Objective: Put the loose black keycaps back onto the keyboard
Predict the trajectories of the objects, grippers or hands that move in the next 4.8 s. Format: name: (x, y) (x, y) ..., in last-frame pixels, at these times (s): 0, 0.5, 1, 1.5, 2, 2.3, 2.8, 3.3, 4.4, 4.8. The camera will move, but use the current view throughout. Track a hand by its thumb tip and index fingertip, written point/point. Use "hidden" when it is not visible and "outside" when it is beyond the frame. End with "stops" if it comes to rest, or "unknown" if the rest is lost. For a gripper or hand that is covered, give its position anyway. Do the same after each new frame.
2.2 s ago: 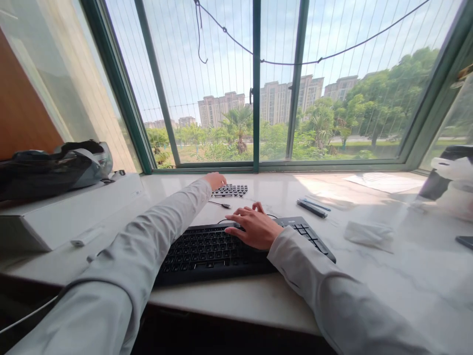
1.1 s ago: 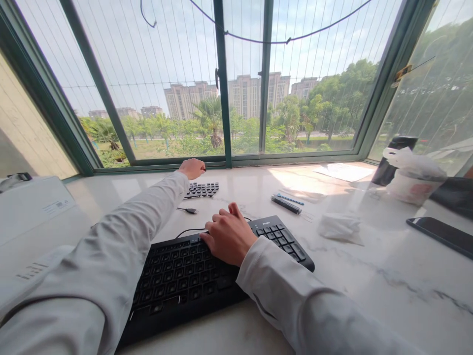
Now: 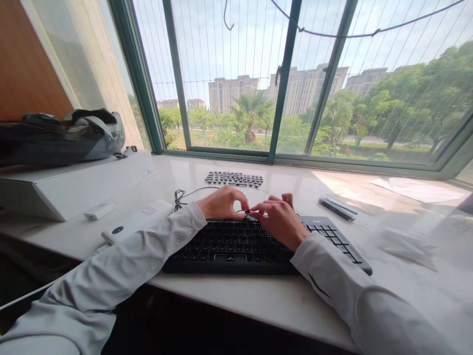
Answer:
left hand: (246, 215)/(251, 213) (245, 216)/(249, 212) (245, 220)/(246, 217) (245, 220)/(245, 217) (246, 219)/(244, 218) (245, 220)/(244, 218) (245, 219)/(246, 218) (246, 220)/(247, 219) (244, 213)/(238, 219) (236, 196)/(233, 199)
right hand: (252, 211)/(252, 214) (251, 213)/(252, 216) (251, 218)/(250, 220) (251, 218)/(248, 220) (252, 219)/(249, 221) (251, 219)/(250, 224) (252, 221)/(253, 227) (253, 223)/(254, 230) (254, 220)/(259, 227) (250, 224)/(250, 225)

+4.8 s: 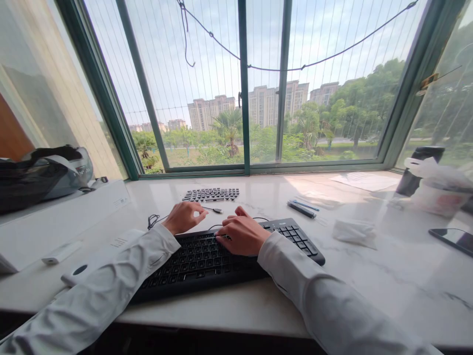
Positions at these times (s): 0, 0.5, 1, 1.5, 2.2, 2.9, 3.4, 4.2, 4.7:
small black keycap: hidden hidden hidden hidden hidden (216, 183) (217, 215) (215, 221) (208, 228)
left hand: (208, 213)/(207, 216) (211, 193)/(208, 195) (224, 191)/(222, 190) unknown
right hand: (218, 237)/(221, 238) (216, 238)/(225, 240) (220, 230)/(226, 236) (223, 233)/(226, 237) (225, 235)/(228, 238) (227, 222)/(231, 229) (221, 222)/(223, 218) (217, 223)/(221, 218) (218, 226)/(223, 226)

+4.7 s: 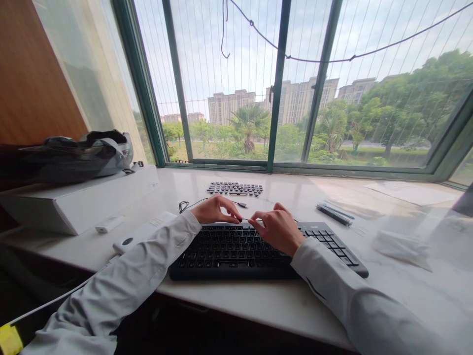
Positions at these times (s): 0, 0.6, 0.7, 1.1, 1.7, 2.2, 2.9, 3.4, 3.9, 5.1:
small black keycap: hidden hidden hidden hidden hidden hidden hidden hidden (262, 190) (270, 255)
left hand: (240, 224)/(244, 220) (239, 230)/(241, 226) (240, 230)/(241, 226) (236, 230)/(242, 229) (233, 231)/(240, 232) (234, 227)/(240, 227) (230, 209)/(232, 209) (256, 196)/(257, 192) (264, 194)/(265, 193) (270, 268)/(272, 254)
right hand: (250, 220)/(253, 221) (251, 223)/(253, 224) (251, 223)/(253, 225) (251, 225)/(253, 225) (247, 232)/(252, 239) (250, 228)/(253, 235) (290, 212)/(289, 214) (287, 214)/(286, 214) (283, 216)/(283, 212) (276, 260)/(276, 256)

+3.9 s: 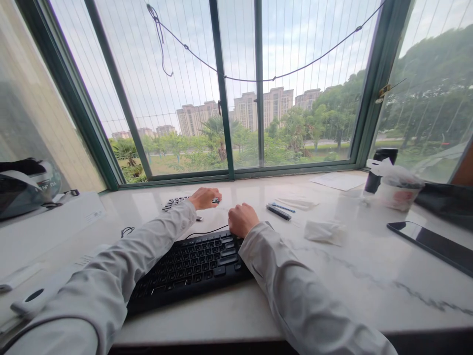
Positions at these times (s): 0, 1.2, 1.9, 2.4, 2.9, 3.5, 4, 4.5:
small black keycap: (216, 200) (203, 268) (207, 274) (205, 273) (206, 272) (205, 276) (205, 275) hidden
left hand: (218, 204)/(219, 202) (196, 282)/(204, 266) (202, 281)/(205, 273) (198, 281)/(206, 278) (198, 281)/(204, 278) (193, 284)/(204, 285) (193, 283)/(204, 284) (193, 255)/(198, 258)
right hand: (230, 223)/(232, 219) (206, 272)/(216, 266) (208, 277)/(210, 267) (208, 274)/(211, 267) (208, 276)/(211, 268) (208, 281)/(212, 269) (210, 276)/(212, 272) (209, 272)/(209, 266)

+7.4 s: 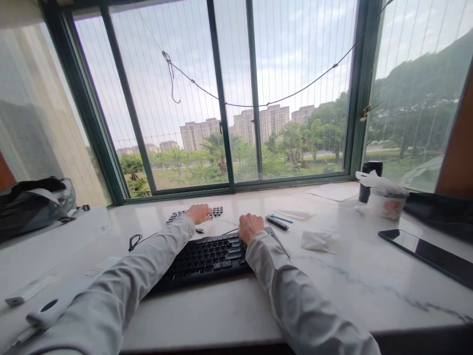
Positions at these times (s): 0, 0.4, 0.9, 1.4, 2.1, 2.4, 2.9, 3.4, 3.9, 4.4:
small black keycap: hidden (211, 213) (201, 225) (204, 239) (209, 255) (209, 265) stops
left hand: (212, 217)/(212, 215) (213, 213)/(212, 214) (204, 226)/(204, 224) (209, 248)/(208, 236) (208, 259)/(208, 251) (204, 270)/(210, 263) (202, 269)/(209, 264) (200, 271)/(208, 269) stops
right hand: (242, 226)/(243, 225) (234, 226)/(236, 227) (220, 229)/(225, 232) (209, 235)/(214, 235) (209, 254)/(214, 252) (209, 267)/(214, 263) (209, 270)/(213, 265) stops

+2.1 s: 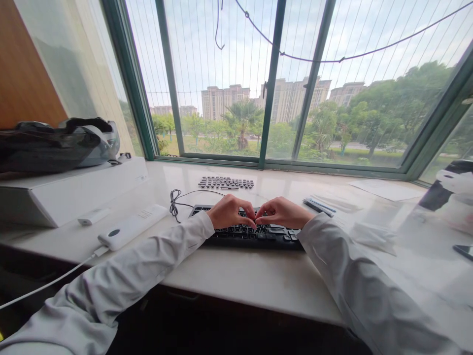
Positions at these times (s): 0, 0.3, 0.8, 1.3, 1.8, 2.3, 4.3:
small black keycap: (256, 224) (254, 233) (254, 236) (253, 236) (253, 236) (253, 236) hidden
left hand: (258, 227)/(254, 220) (252, 237)/(255, 231) (248, 236)/(254, 232) (247, 237)/(253, 237) stops
right hand: (257, 223)/(257, 222) (257, 236)/(256, 232) (257, 239)/(256, 234) (256, 239)/(256, 233) (256, 240)/(255, 236) (256, 240)/(255, 236) (254, 231)/(255, 229)

